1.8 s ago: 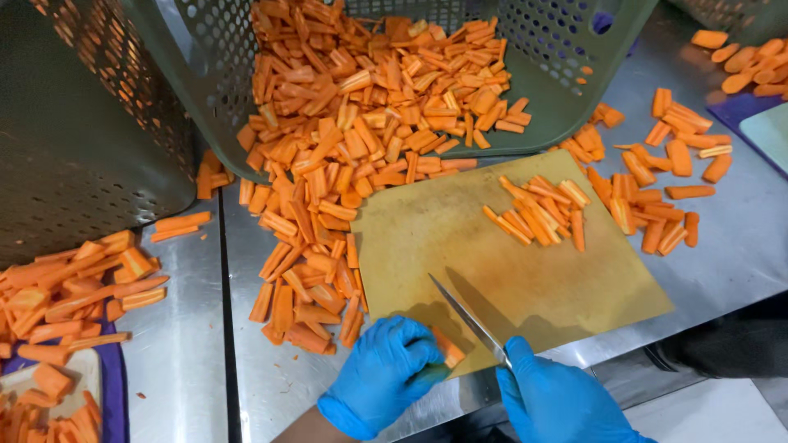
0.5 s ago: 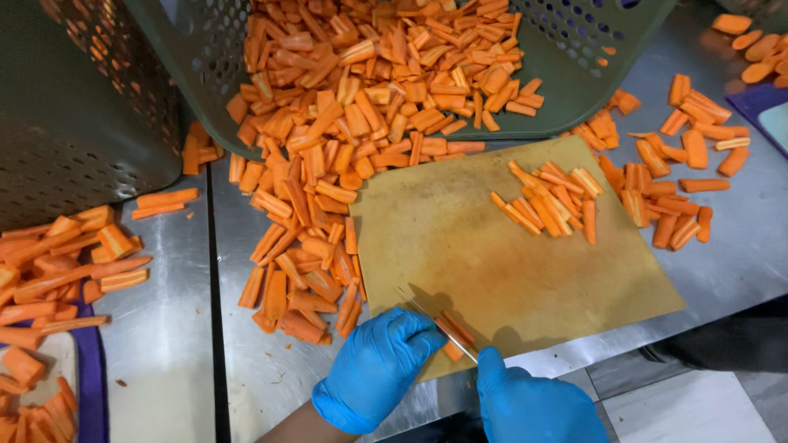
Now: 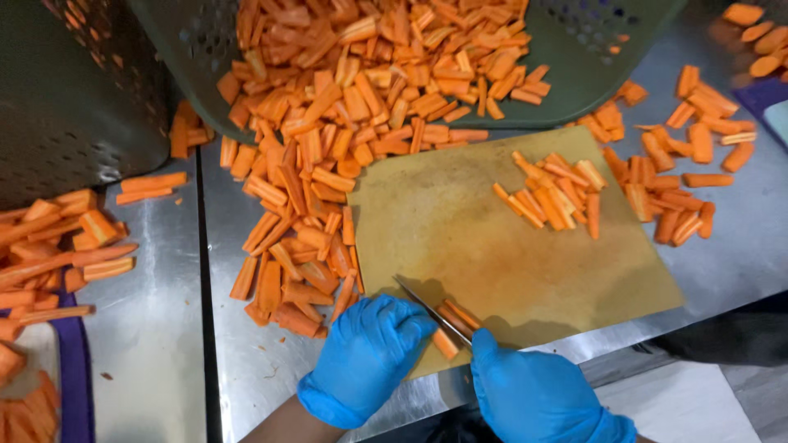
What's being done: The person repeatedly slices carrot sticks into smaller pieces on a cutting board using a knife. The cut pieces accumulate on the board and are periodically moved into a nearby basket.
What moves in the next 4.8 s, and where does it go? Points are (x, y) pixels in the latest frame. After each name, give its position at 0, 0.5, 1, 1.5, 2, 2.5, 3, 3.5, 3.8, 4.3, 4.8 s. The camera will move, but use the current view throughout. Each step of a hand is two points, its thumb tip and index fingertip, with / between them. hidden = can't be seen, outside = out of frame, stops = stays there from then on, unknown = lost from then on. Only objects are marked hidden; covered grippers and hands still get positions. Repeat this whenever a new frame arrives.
kitchen knife: (447, 322) (453, 342) (453, 345) (453, 341) (443, 314) (495, 264) (504, 290) (462, 332) (463, 334) (454, 337) (451, 326)
short carrot slab: (453, 330) (452, 326) (453, 327) (452, 327) (450, 318) (488, 256) (518, 222) stops
narrow carrot slab: hidden hidden hidden hidden hidden (310, 302) (435, 322) (438, 331) (439, 331) (441, 333) (439, 323)
left hand: (418, 342)/(426, 325) (428, 350)/(423, 331) (425, 345)/(421, 336) (431, 349)/(429, 339) (405, 335)/(390, 321) (296, 312)/(305, 279) (410, 331)/(422, 300) (420, 335)/(407, 305) (431, 356)/(425, 273) (427, 359)/(419, 284) (419, 351)/(404, 278)
right hand: (487, 372)/(489, 345) (484, 388)/(499, 380) (518, 400)/(531, 389) (491, 397)/(504, 384) (481, 369)/(485, 343) (525, 292)/(541, 293) (519, 337)/(530, 311) (495, 370)/(497, 348) (498, 356)/(501, 362) (489, 369)/(501, 357) (479, 364)/(492, 349)

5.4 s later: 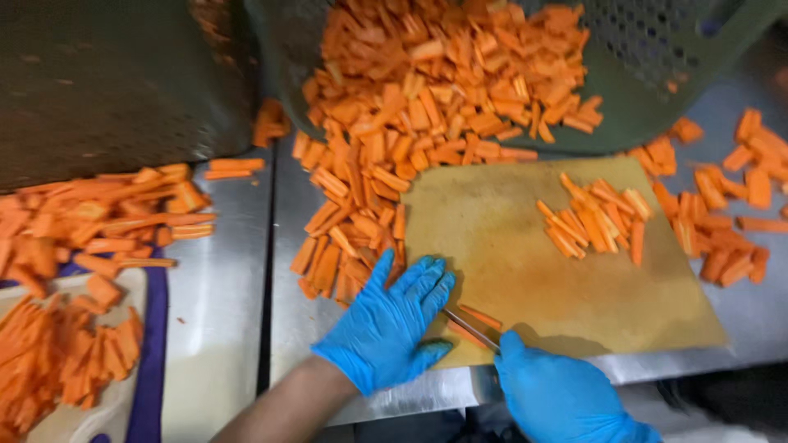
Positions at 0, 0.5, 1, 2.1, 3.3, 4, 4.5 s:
kitchen knife: (474, 330) (516, 307) (589, 246) (479, 333) (465, 326) (513, 344) (483, 312)
narrow carrot slab: (470, 326) (500, 290) (574, 221) hidden hidden hidden hidden
long carrot slab: hidden hidden hidden (466, 328) (464, 324) (470, 316) (467, 311)
left hand: (440, 345)/(445, 273) (338, 252)/(324, 206) (333, 250)/(332, 220) (441, 336)/(454, 264) (440, 337)/(429, 263) (455, 313)/(425, 236) (489, 397)/(488, 326)
right hand: (507, 368)/(517, 354) (551, 343)/(566, 344) (615, 275)/(622, 285) (509, 373)/(520, 360) (504, 376)/(514, 365) (547, 387)/(560, 376) (525, 317)/(523, 298)

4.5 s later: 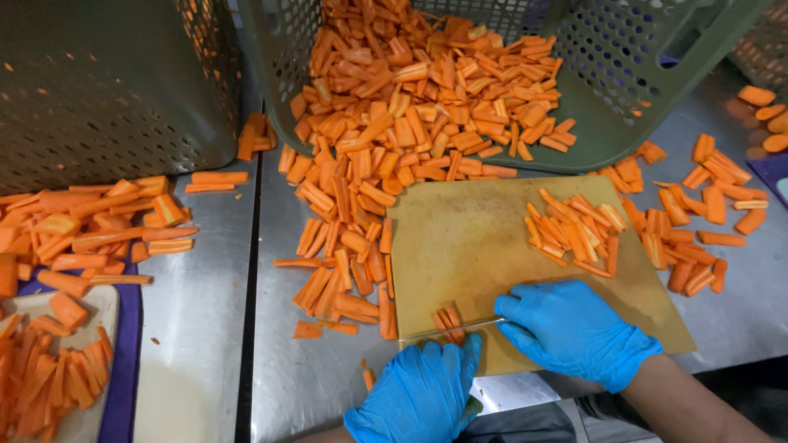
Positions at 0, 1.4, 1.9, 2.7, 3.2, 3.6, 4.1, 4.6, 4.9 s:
kitchen knife: (465, 326) (497, 387) (548, 286) (536, 287) (559, 286) (507, 335) (515, 344) (512, 334) (494, 329)
long carrot slab: (449, 325) (459, 337) (516, 245) (517, 239) (517, 239) hidden hidden hidden hidden
rounded carrot slab: hidden hidden hidden hidden (453, 335) (461, 337) (472, 352) stops
thin carrot stick: hidden hidden hidden hidden hidden (468, 322) (477, 329) (471, 317) (477, 306)
left hand: (473, 411)/(470, 340) (398, 325)/(420, 314) (259, 352)/(263, 349) (336, 303)/(344, 288) (444, 328)/(459, 315) (445, 338)/(451, 317) (448, 352)/(463, 331) (452, 349)/(456, 322) (443, 349)/(450, 341)
right hand: (506, 330)/(504, 311) (544, 420)/(547, 409) (574, 319)/(584, 320) (562, 321)/(571, 324) (582, 322)/(592, 322) (541, 378)/(543, 355) (543, 389)/(550, 369) (538, 387)/(543, 358) (525, 372)/(535, 362)

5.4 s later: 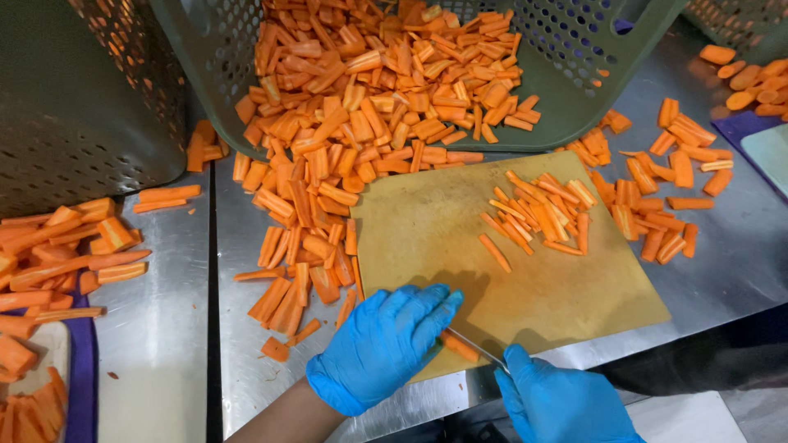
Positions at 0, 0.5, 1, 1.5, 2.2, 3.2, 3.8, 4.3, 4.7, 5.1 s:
kitchen knife: (479, 348) (467, 338) (460, 343) (455, 322) (517, 254) (511, 282) (484, 323) (464, 344) (464, 354) (458, 334)
rounded carrot slab: (459, 346) (455, 339) (450, 334) (454, 320) (504, 230) (509, 259) stops
thin carrot stick: (495, 253) (495, 253) (495, 253) (495, 253) (509, 227) hidden hidden hidden hidden hidden
small carrot slab: hidden hidden hidden hidden hidden (452, 327) (452, 334) (450, 337) (455, 346) (449, 339)
left hand: (431, 343)/(452, 298) (425, 338)/(442, 293) (407, 349)/(427, 296) (345, 270)/(348, 231) (279, 295)/(268, 265) (438, 336)/(439, 316) (425, 372)/(427, 348) (442, 358)/(430, 320) (445, 376)/(442, 291) (446, 357)/(429, 276)
right hand: (509, 382)/(511, 352) (498, 374)/(505, 353) (496, 377)/(505, 368) (497, 356)/(501, 328) (536, 282)/(556, 290) (528, 334)/(543, 329) (511, 378)/(513, 351) (494, 401)/(498, 363) (508, 411)/(511, 393) (486, 382)/(494, 360)

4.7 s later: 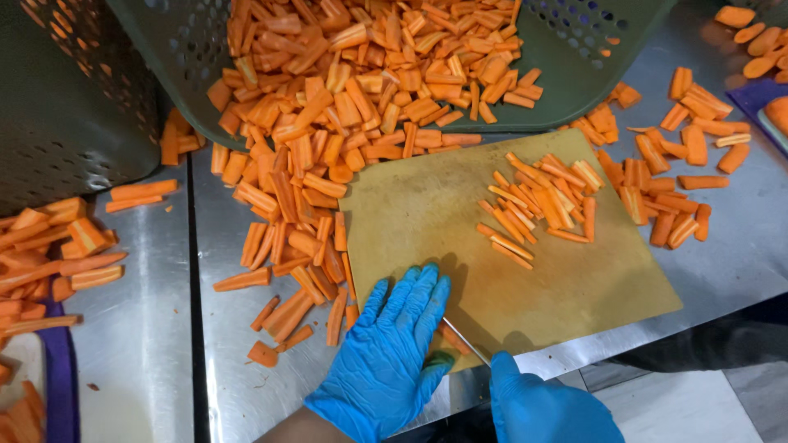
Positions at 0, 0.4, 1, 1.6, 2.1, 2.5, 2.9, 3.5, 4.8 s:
kitchen knife: (465, 342) (458, 322) (455, 338) (470, 328) (542, 218) (464, 316) (459, 328) (437, 322) (487, 250)
small carrot slab: (454, 338) (448, 330) (450, 333) (470, 285) (523, 201) hidden hidden hidden hidden
small carrot slab: hidden hidden hidden (403, 309) (443, 315) (441, 320) (442, 330) (520, 229) (520, 229)
left hand: (445, 369)/(440, 281) (446, 348)/(426, 266) (439, 360)/(420, 282) (377, 328)/(382, 245) (436, 321)/(420, 297) (409, 329)/(397, 240) (420, 359)/(428, 273) (306, 242)/(266, 192) (423, 307)/(435, 264)
right hand: (510, 399)/(514, 380) (488, 370)/(496, 347) (506, 399)/(501, 368) (510, 371)/(516, 355) (564, 249)/(579, 252) (495, 372)/(506, 357) (496, 389)/(500, 365) (470, 353)/(490, 344) (512, 290)/(526, 281)

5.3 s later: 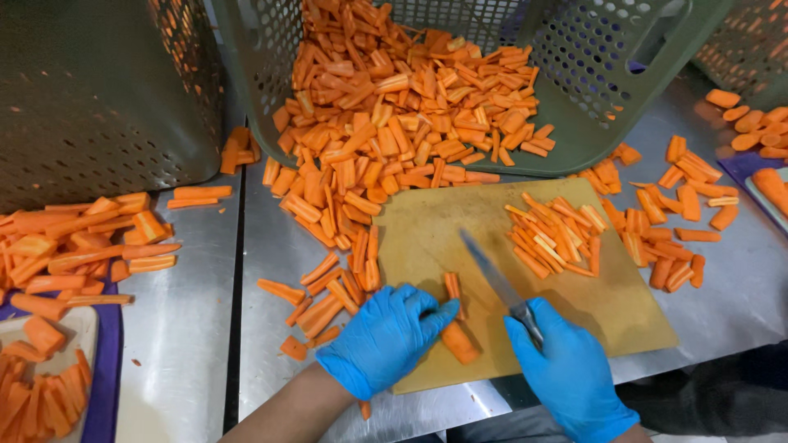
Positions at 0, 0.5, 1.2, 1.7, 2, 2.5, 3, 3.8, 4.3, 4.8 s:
kitchen knife: (501, 285) (472, 265) (477, 310) (499, 349) (503, 349) (502, 362) (488, 333) (487, 334) (523, 392) (561, 364)
wide carrot slab: (458, 341) (457, 342) (472, 352) (476, 341) (478, 343) (476, 352) (471, 337) (474, 339) (474, 330) (468, 342)
slim carrot piece: (453, 293) (466, 307) (486, 329) (488, 333) (491, 337) (491, 346) (489, 327) (503, 322) (503, 322) (508, 313)
left hand: (430, 336)/(454, 305) (416, 325)/(437, 312) (442, 377)/(457, 370) (451, 367)/(460, 323) (452, 373)/(464, 304) (455, 384)/(463, 310) (452, 364)/(456, 292) (455, 369)/(457, 296) (460, 374)/(476, 336) (445, 373)/(477, 340)
right hand: (510, 324)/(520, 315) (489, 298)/(497, 277) (505, 349)/(513, 331) (530, 410)/(534, 378) (537, 406)/(538, 371) (542, 415)/(543, 385) (514, 387)/(526, 367) (508, 381)/(521, 366) (571, 428)/(579, 415) (596, 409)/(603, 405)

